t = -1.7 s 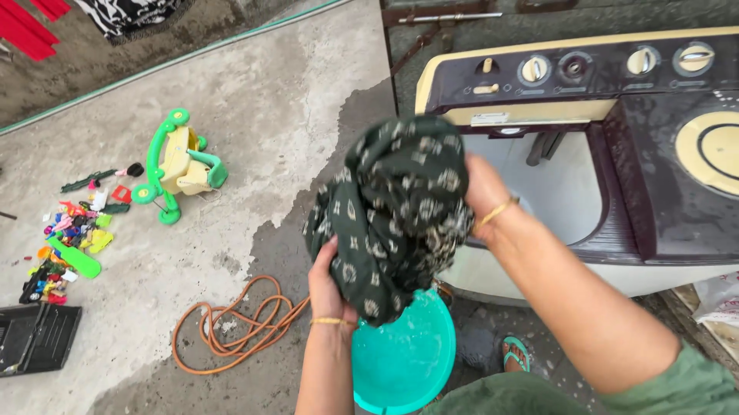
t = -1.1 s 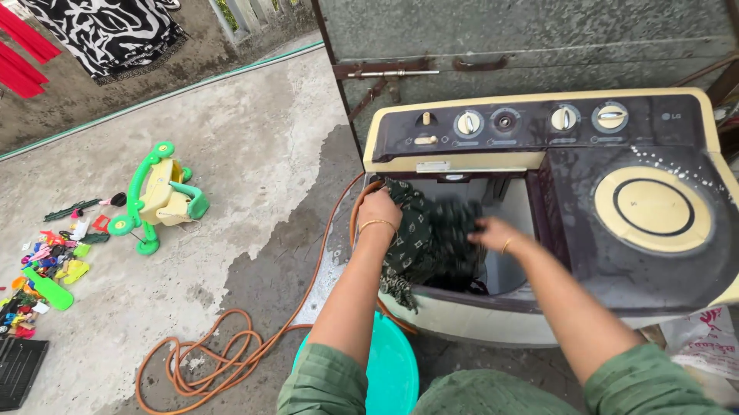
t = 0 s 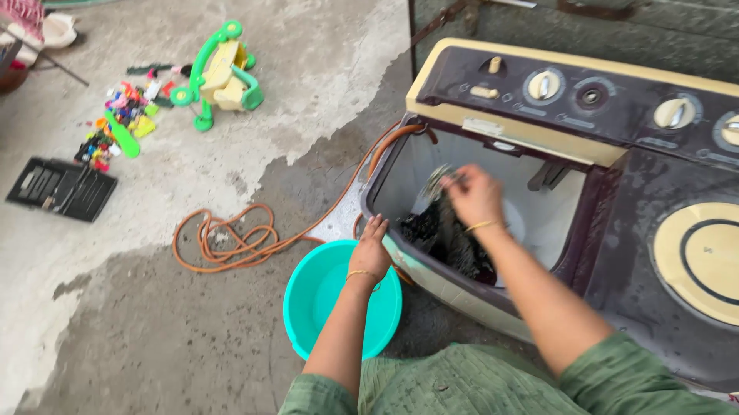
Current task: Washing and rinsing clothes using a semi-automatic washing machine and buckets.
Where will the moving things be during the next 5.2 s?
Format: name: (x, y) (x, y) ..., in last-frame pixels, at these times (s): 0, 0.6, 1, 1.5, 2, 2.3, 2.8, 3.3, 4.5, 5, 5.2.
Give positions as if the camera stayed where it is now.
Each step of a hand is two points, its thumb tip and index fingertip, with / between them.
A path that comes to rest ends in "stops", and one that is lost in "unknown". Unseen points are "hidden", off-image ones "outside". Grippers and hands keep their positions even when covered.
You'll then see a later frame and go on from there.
dark green patterned cloth: (445, 231) (460, 211) stops
teal plastic tub: (342, 302) (342, 302) (342, 302) (342, 302) (303, 268) (330, 261) (332, 275) (299, 287) (335, 244) stops
left hand: (380, 249)/(385, 221) (350, 273)/(349, 261) (360, 316)/(362, 310) (369, 323)/(371, 317) (349, 318)/(340, 309) (349, 316)/(347, 315) (321, 349)/(330, 344) (345, 312)/(331, 301) (435, 219)/(431, 218) (431, 226)/(425, 225) (429, 228)/(425, 224)
right hand: (443, 181)/(458, 178) (396, 241)/(392, 240) (416, 315)/(414, 318) (420, 318)/(428, 327) (353, 295)/(360, 296) (328, 298)/(336, 294) (287, 333)/(295, 320) (332, 290)/(339, 284) (460, 234)/(470, 243) (447, 252)/(452, 259) (460, 265)/(463, 269)

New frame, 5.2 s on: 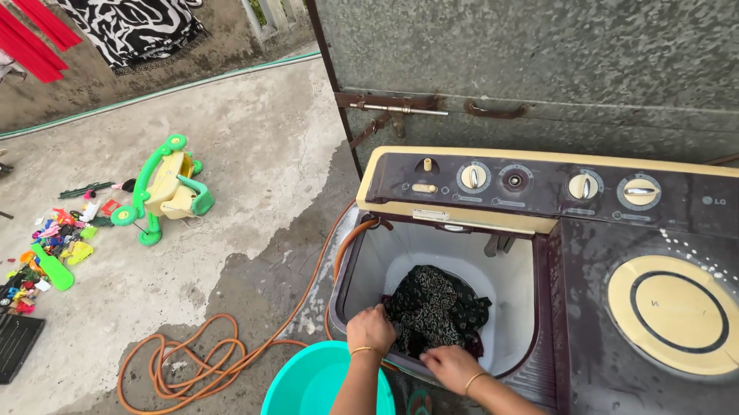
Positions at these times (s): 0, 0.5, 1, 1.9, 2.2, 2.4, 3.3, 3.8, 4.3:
dark green patterned cloth: (436, 307) (436, 307) (436, 307) (436, 307) (436, 307) (436, 307) (427, 277) (412, 223) (403, 223)
orange water hose: (206, 367) (336, 230) (422, 281) (487, 307) (482, 329) (489, 335) (489, 331) (481, 329) (499, 336)
left hand: (385, 320)/(381, 316) (340, 247)/(328, 224) (412, 299)/(405, 291) (434, 260)/(421, 272) (424, 285)/(424, 284) (405, 292)/(407, 293) (413, 289)/(414, 288) (381, 208)/(392, 193) (361, 179)/(386, 162)
right hand: (423, 353)/(427, 355) (444, 311)/(440, 309) (429, 246)/(424, 254) (449, 283)/(451, 274) (456, 311)/(462, 303) (463, 320)/(465, 308) (476, 327)/(471, 308) (466, 313)/(460, 290) (474, 303)/(473, 278)

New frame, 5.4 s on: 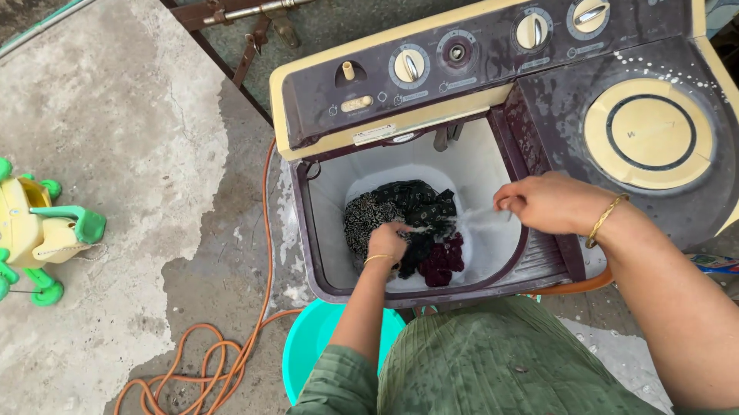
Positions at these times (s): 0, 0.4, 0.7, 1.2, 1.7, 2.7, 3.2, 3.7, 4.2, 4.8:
orange water hose: (577, 285) (555, 265) (542, 266) (567, 275) (573, 281) (578, 275) (511, 272) (532, 246) (565, 264) (555, 292)
left hand: (399, 241)/(411, 230) (375, 248)/(383, 240) (374, 242)/(379, 235) (366, 246)/(371, 236) (370, 244)/(373, 237) (372, 246)/(376, 242) (372, 245)/(376, 240) (368, 241)/(371, 234) (380, 243)/(383, 241) (403, 194)/(399, 188)
right hand: (510, 205)/(496, 205) (451, 213)/(439, 215) (430, 215)/(424, 218) (500, 175)/(490, 176) (506, 186)/(496, 189) (506, 207)/(497, 210) (451, 197)/(433, 205) (504, 162)/(493, 169) (501, 173)/(487, 176) (468, 195)/(456, 199)

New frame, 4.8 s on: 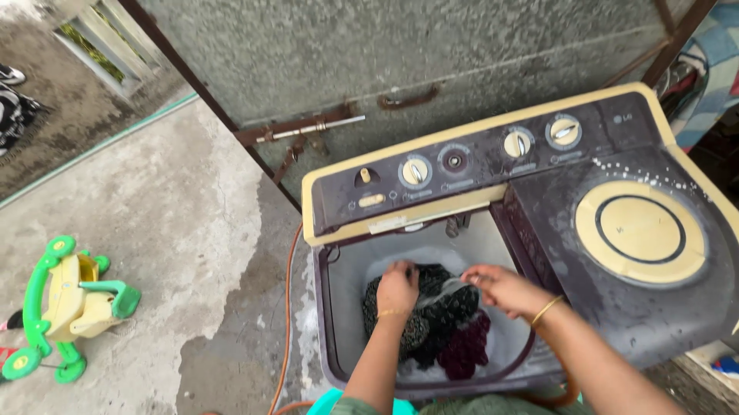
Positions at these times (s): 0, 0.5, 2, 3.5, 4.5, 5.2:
orange water hose: (566, 380) (507, 351) (259, 323) outside stops
left hand: (414, 274)/(410, 268) (425, 170)/(423, 168) (280, 282)/(279, 265) (536, 334)/(502, 305) (620, 285)/(544, 283) (616, 278)/(550, 272)
right hand: (474, 277)/(463, 280) (459, 270)/(447, 277) (419, 293)/(412, 295) (556, 224)/(548, 218) (528, 174)/(536, 141) (579, 266)/(567, 233)

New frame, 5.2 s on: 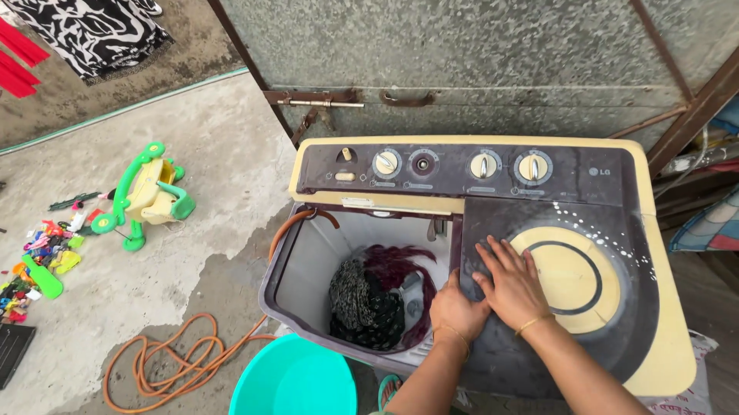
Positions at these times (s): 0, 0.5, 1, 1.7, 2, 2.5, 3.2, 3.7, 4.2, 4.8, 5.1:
left hand: (494, 289)/(453, 269) (495, 287)/(457, 267) (493, 282)/(455, 262) (487, 286)/(450, 266) (478, 297)/(450, 270) (472, 321)/(449, 292) (476, 315)/(456, 290) (477, 278)/(454, 267) stops
right hand: (477, 272)/(481, 242) (482, 274)/(483, 245) (487, 268)/(486, 246) (486, 272)/(481, 251) (486, 271)/(481, 252) (488, 272)/(486, 253) stops

